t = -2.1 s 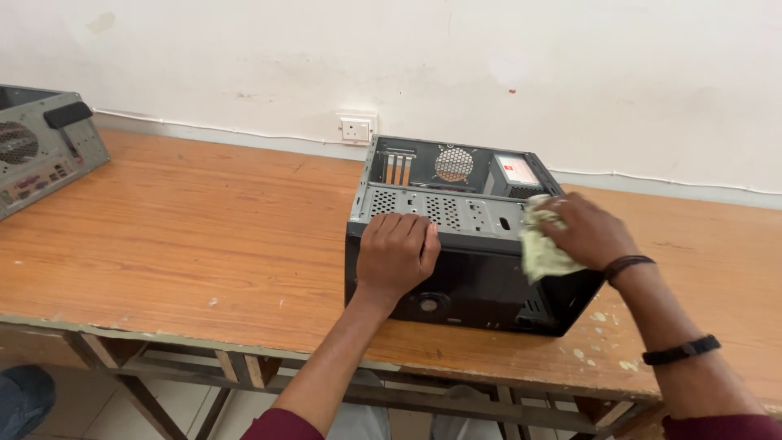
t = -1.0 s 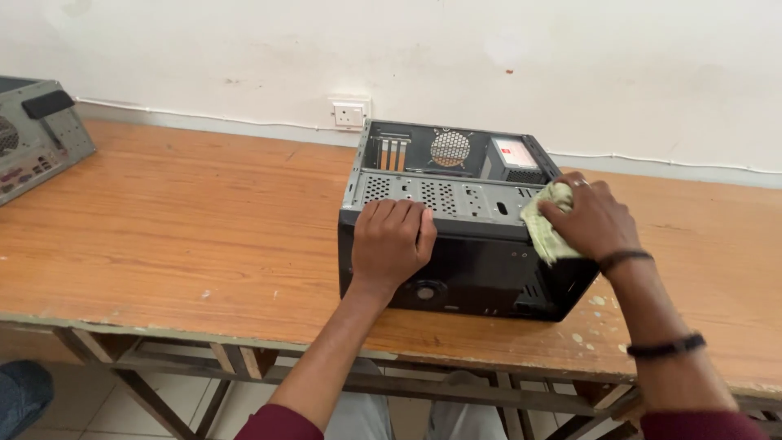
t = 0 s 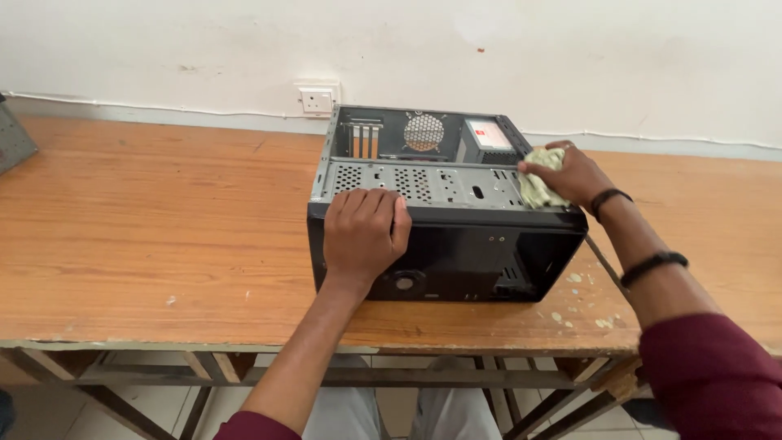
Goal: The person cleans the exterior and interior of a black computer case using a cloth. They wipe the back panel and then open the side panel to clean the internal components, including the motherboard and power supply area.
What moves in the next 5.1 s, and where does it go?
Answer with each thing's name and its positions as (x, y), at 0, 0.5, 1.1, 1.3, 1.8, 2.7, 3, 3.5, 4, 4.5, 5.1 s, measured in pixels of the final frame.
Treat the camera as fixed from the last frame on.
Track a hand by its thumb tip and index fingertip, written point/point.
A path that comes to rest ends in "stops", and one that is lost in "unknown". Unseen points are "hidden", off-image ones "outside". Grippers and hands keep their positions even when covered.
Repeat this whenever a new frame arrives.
light green checked cloth: (540, 178) (563, 223) (575, 269) (599, 231) (549, 192) (530, 189) (522, 186) (519, 189) (510, 174) (516, 192) (488, 195)
left hand: (400, 200)/(393, 202) (397, 202)/(390, 204) (397, 202)/(391, 204) (397, 204)/(390, 203) (399, 203)/(392, 204) (407, 209)/(387, 179) (405, 207)/(384, 179) stops
right hand: (518, 167)/(548, 155) (564, 203)/(560, 212) (565, 235)/(549, 247) (584, 202)/(572, 203) (553, 190)/(553, 177) (537, 191)/(531, 173) (535, 188)/(532, 182) (529, 188)/(522, 175) (521, 179)/(516, 163) (520, 194)/(513, 191) (493, 201)/(499, 201)

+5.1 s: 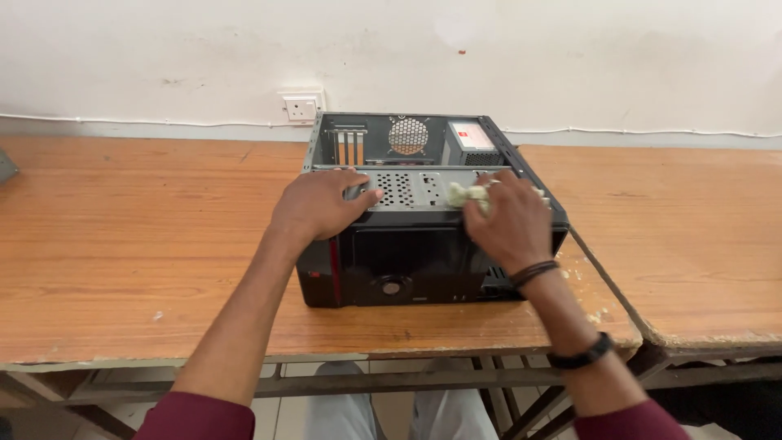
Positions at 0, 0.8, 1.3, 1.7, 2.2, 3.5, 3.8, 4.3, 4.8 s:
light green checked cloth: (470, 194) (436, 204) (422, 202) (473, 222) (408, 231) (387, 239) (409, 223) (382, 207) (409, 199)
left hand: (378, 194)/(363, 179) (379, 195)/(364, 181) (378, 197)/(363, 183) (377, 197)/(364, 183) (381, 197)/(366, 184) (380, 179)/(371, 180) (391, 197)/(381, 166) (363, 210)/(375, 181) (435, 208)/(424, 182)
right hand: (475, 200)/(481, 201) (440, 212)/(444, 208) (433, 179)/(423, 173) (499, 209)/(494, 206) (430, 212)/(436, 204) (403, 222)/(411, 205) (422, 216)/(436, 184) (459, 195)/(453, 168) (444, 203)/(442, 192)

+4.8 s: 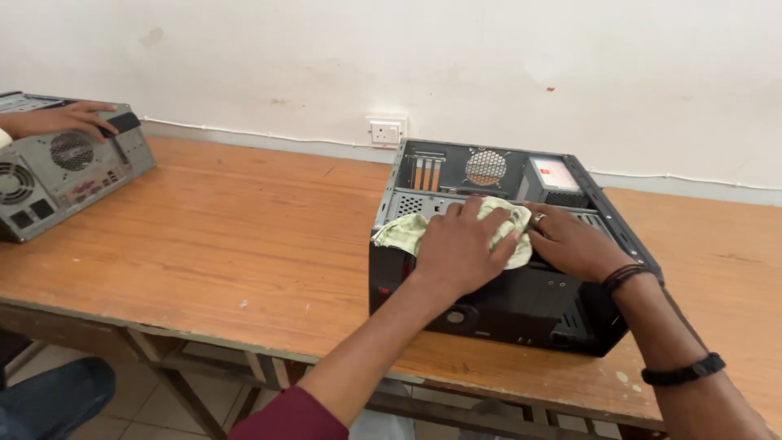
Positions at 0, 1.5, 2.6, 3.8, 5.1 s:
light green checked cloth: (489, 227) (423, 181) (527, 171) (442, 153) (490, 202)
left hand: (517, 237)/(505, 211) (416, 189)/(410, 169) (538, 179)/(534, 162) (437, 146)/(433, 137) (431, 182)/(432, 154)
right hand: (524, 233)/(521, 222) (518, 233)/(505, 215) (507, 241)/(498, 223) (457, 182)/(445, 156) (508, 223)/(465, 196)

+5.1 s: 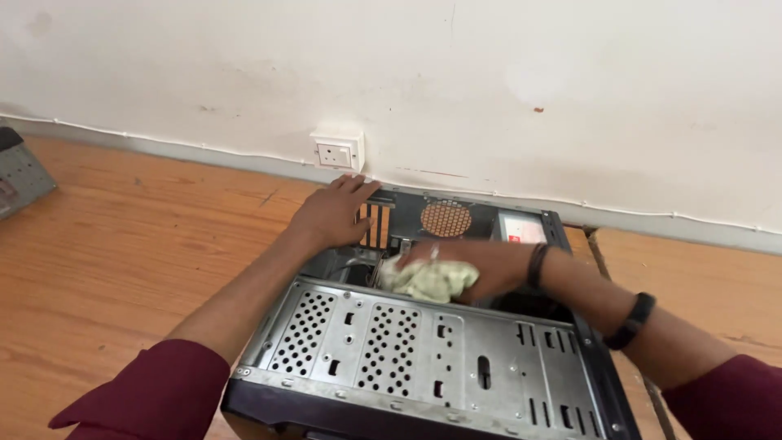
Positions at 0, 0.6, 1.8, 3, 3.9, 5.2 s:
light green checked cloth: (429, 279) (438, 286) (438, 251) (423, 259) (510, 248) (532, 235)
red SATA cable: hidden hidden (425, 279) (435, 293) (430, 279) (430, 279)
left hand: (369, 222)/(374, 181) (369, 239)/(373, 205) (389, 253)/(382, 253) (374, 219)/(380, 215) (375, 224)/(377, 222) (362, 185)/(368, 188)
right hand: (450, 311)/(397, 267) (463, 290)/(419, 285) (452, 259)/(427, 240) (433, 275)/(402, 254) (508, 304)/(487, 252) (492, 233)/(499, 182)

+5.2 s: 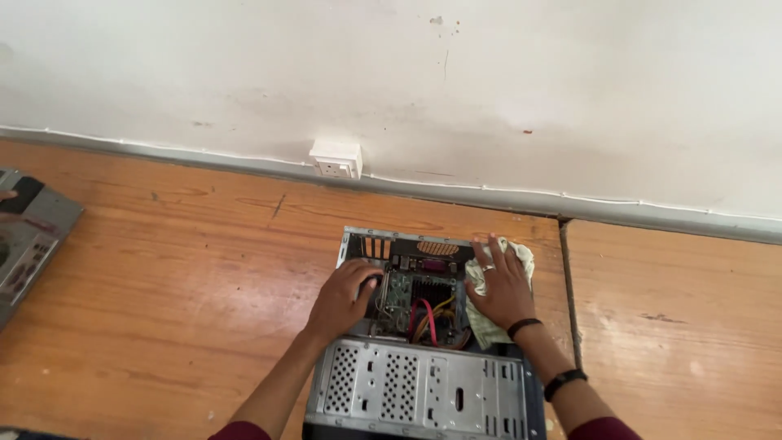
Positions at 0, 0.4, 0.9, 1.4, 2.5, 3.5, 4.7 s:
light green checked cloth: (496, 288) (495, 283) (466, 306) (437, 315) (438, 290) (426, 291) (439, 292)
red SATA cable: (425, 312) (425, 312) (425, 312) (410, 319) (428, 302) hidden (426, 295)
left hand: (372, 281)/(376, 273) (362, 301)/(365, 281) (352, 309)/(355, 293) (356, 305)/(358, 292) (437, 335)/(432, 335) (428, 333)/(424, 335) (427, 316)/(424, 322)
right hand: (468, 282)/(476, 239) (470, 305)/(469, 258) (467, 314)/(457, 271) (428, 312)/(435, 294) (428, 275)/(423, 279) (413, 283)/(413, 282) (426, 288)/(421, 276)

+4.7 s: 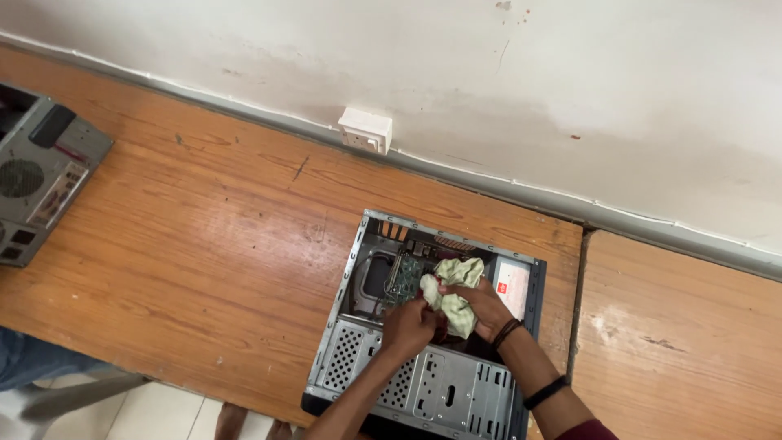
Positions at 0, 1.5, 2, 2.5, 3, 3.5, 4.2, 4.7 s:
light green checked cloth: (453, 296) (444, 304) (439, 288) (454, 312) (451, 325) (450, 333) (456, 329) (444, 299)
red SATA cable: (440, 293) (417, 309) (414, 320) (414, 318) (417, 318) (418, 319) (419, 317) (418, 295)
left hand: (436, 314)/(431, 318) (453, 350)/(452, 350) (460, 358)/(451, 337) (459, 357)/(455, 343) (454, 361)/(452, 354) (454, 364)/(453, 349) (415, 319)/(418, 312) (402, 286)/(410, 277)
right hand: (442, 289)/(440, 275) (433, 297)/(440, 272) (434, 273)/(429, 276) (448, 295)/(442, 289) (445, 310)/(441, 300) (444, 319)/(439, 310) (446, 324)/(446, 302) (439, 299)/(439, 269)

